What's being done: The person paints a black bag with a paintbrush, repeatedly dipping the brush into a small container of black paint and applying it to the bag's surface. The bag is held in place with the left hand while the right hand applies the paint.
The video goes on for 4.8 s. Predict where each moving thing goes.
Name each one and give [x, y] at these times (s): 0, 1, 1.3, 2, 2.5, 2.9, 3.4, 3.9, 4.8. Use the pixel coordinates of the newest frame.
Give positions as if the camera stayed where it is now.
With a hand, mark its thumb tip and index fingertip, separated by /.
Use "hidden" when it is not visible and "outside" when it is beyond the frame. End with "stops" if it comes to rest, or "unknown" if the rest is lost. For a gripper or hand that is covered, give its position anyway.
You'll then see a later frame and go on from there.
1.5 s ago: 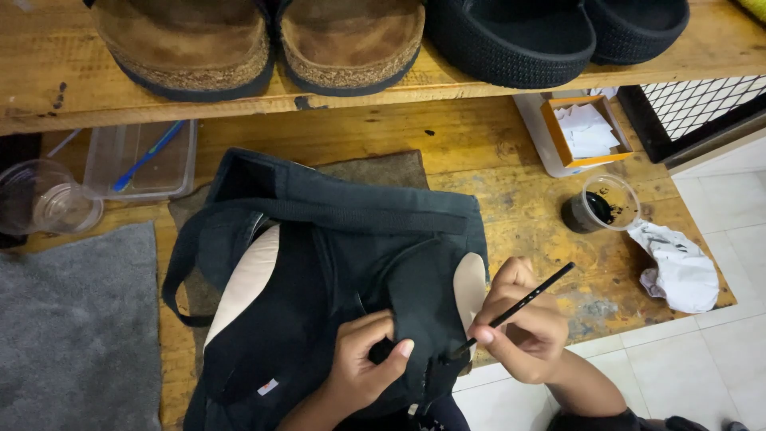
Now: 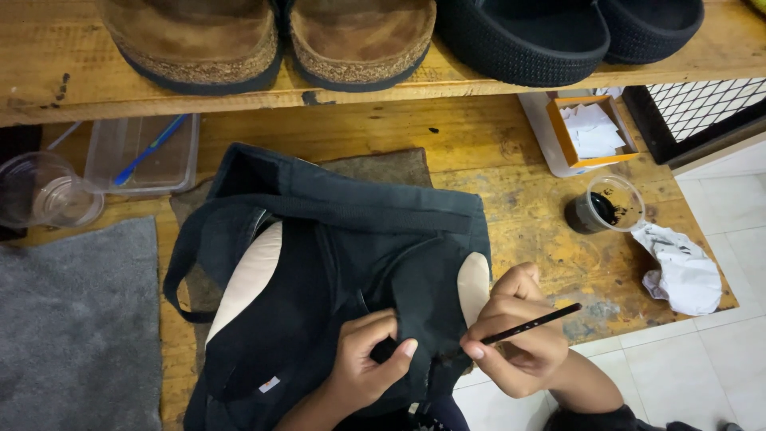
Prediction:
thin black paintbrush: [511, 332] [523, 364] [516, 371] [542, 371] [539, 370] [547, 383] [550, 376] stops
right hand: [467, 339]/[467, 344] [471, 355]/[472, 358] [465, 361]/[465, 360] [480, 356]/[478, 359] [484, 359]/[482, 362] [484, 367]/[484, 368] [494, 364]/[492, 364] stops

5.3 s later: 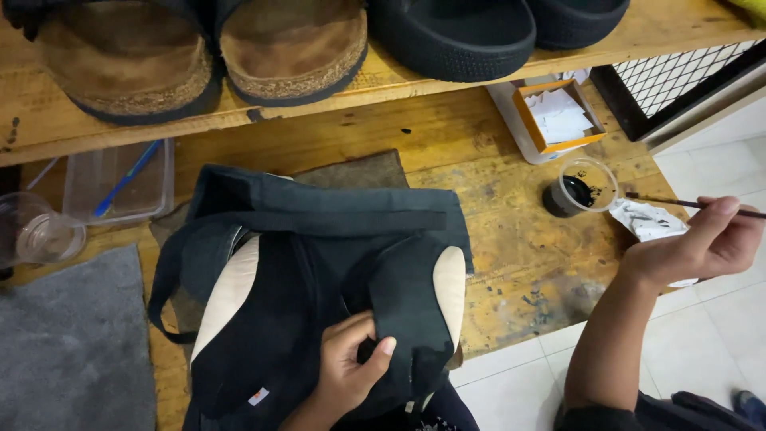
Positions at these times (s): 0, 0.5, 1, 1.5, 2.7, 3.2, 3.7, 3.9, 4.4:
thin black paintbrush: [699, 205] [527, 395] [515, 403] [519, 404] [515, 420] [511, 423] [535, 387] [525, 393] [524, 410]
right hand: [734, 206]/[702, 225] [507, 390]/[502, 386] [481, 384]/[477, 391] [486, 387]/[478, 388] [494, 404]/[481, 404] [492, 404]/[477, 411] [532, 387]/[515, 381] [524, 390]/[508, 382] [512, 403]/[496, 390]

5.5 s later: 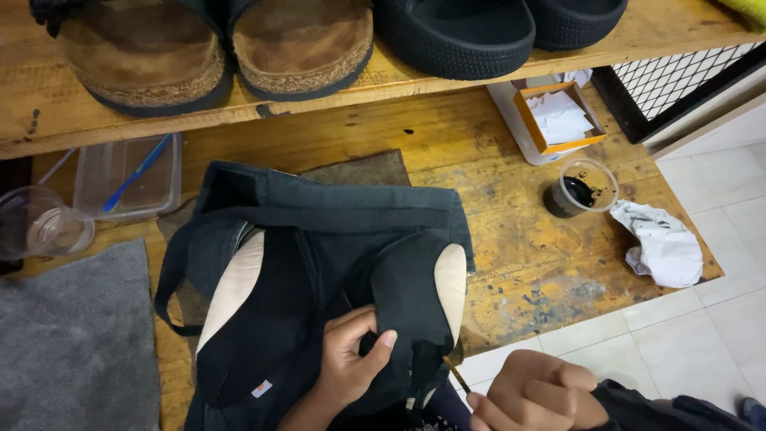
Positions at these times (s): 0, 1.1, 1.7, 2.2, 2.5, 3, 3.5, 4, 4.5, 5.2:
thin black paintbrush: [479, 407] [635, 179] [629, 176] [631, 176] [637, 178] [605, 230] [498, 275] [491, 276] [497, 282] [508, 287]
right hand: [575, 390]/[582, 390] [609, 174]/[609, 199] [601, 174]/[602, 195] [602, 174]/[605, 201] [611, 174]/[612, 202] [592, 238]/[578, 259] [473, 297]/[463, 308] [465, 293]/[458, 303] [469, 298]/[462, 305] [474, 304]/[471, 307]

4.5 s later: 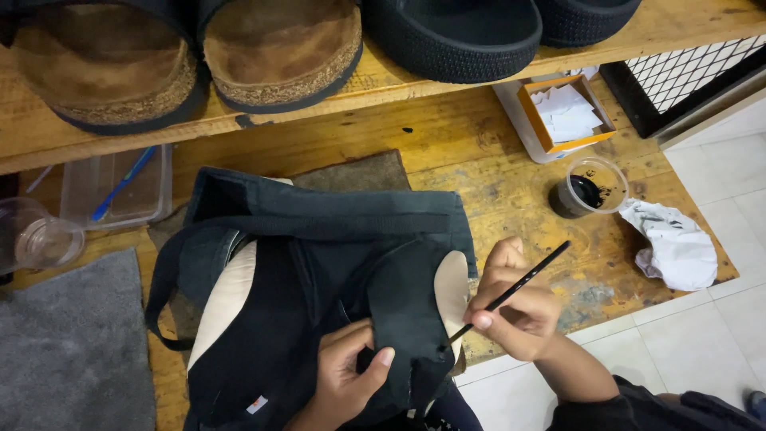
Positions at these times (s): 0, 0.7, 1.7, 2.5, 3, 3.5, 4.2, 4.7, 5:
thin black paintbrush: [504, 296] [516, 302] [520, 318] [515, 336] [527, 335] [714, 191] [638, 166] [700, 195] [603, 260]
right hand: [474, 315]/[467, 319] [480, 321]/[476, 321] [477, 332]/[473, 331] [469, 345]/[467, 345] [481, 344]/[482, 343] [715, 180]/[692, 193] [613, 169]/[610, 192] [680, 182]/[661, 199] [572, 275]/[559, 286]

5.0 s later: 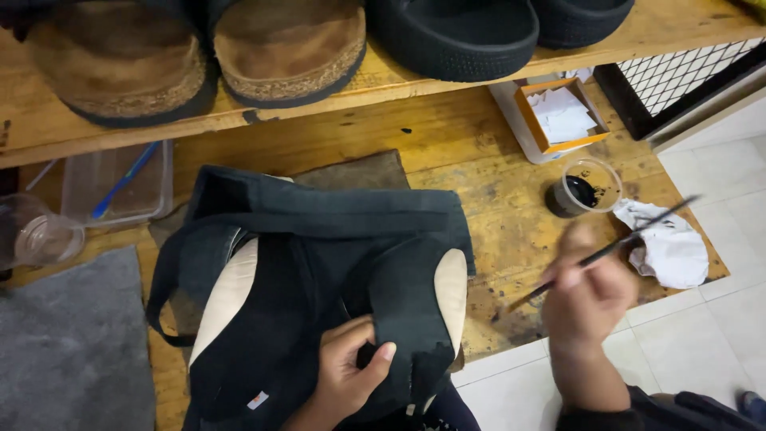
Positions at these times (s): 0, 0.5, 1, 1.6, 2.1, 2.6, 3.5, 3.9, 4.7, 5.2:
thin black paintbrush: [597, 255] [485, 292] [494, 304] [496, 309] [505, 313] [506, 322] [504, 330] [512, 332] [477, 403] [468, 408]
right hand: [568, 270]/[555, 281] [455, 312]/[449, 323] [459, 319]/[457, 327] [460, 320]/[457, 326] [468, 321]/[464, 325] [463, 330]/[462, 335] [459, 334]/[459, 339] [466, 333]/[463, 332] [568, 397]/[559, 401] [584, 385]/[605, 392]

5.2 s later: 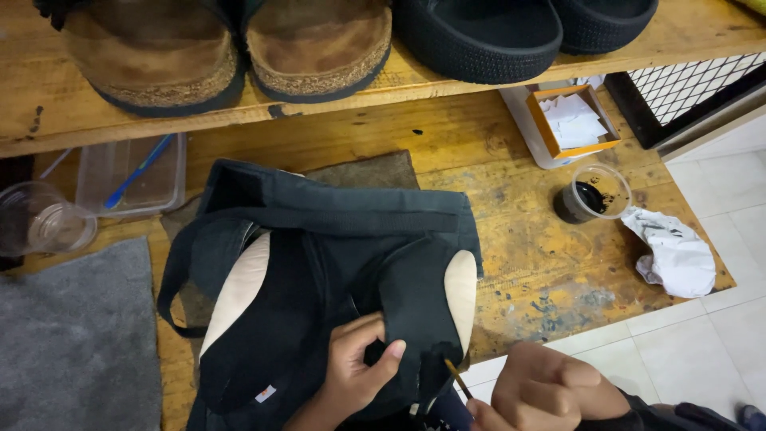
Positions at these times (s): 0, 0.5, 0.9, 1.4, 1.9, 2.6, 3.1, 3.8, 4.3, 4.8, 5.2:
thin black paintbrush: [478, 409] [586, 392] hidden hidden hidden [650, 187] [644, 186] [642, 185] [701, 207] [511, 306] [489, 335]
left hand: [404, 340]/[381, 360] [403, 339]/[380, 361] [399, 342]/[398, 354] [386, 353]/[402, 366] [388, 363]/[388, 379] [386, 352]/[387, 340] [390, 362]/[389, 340] [390, 359]/[390, 339] [396, 371]/[397, 343] [412, 372]/[399, 343] [414, 372]/[397, 329]
right hand: [596, 391]/[617, 398] [585, 387]/[580, 392] outside outside outside/[747, 429] [626, 183]/[621, 200] [621, 182]/[615, 199] [618, 183]/[614, 201] [686, 196]/[663, 213] [495, 334]/[480, 338] [455, 379]/[456, 373]

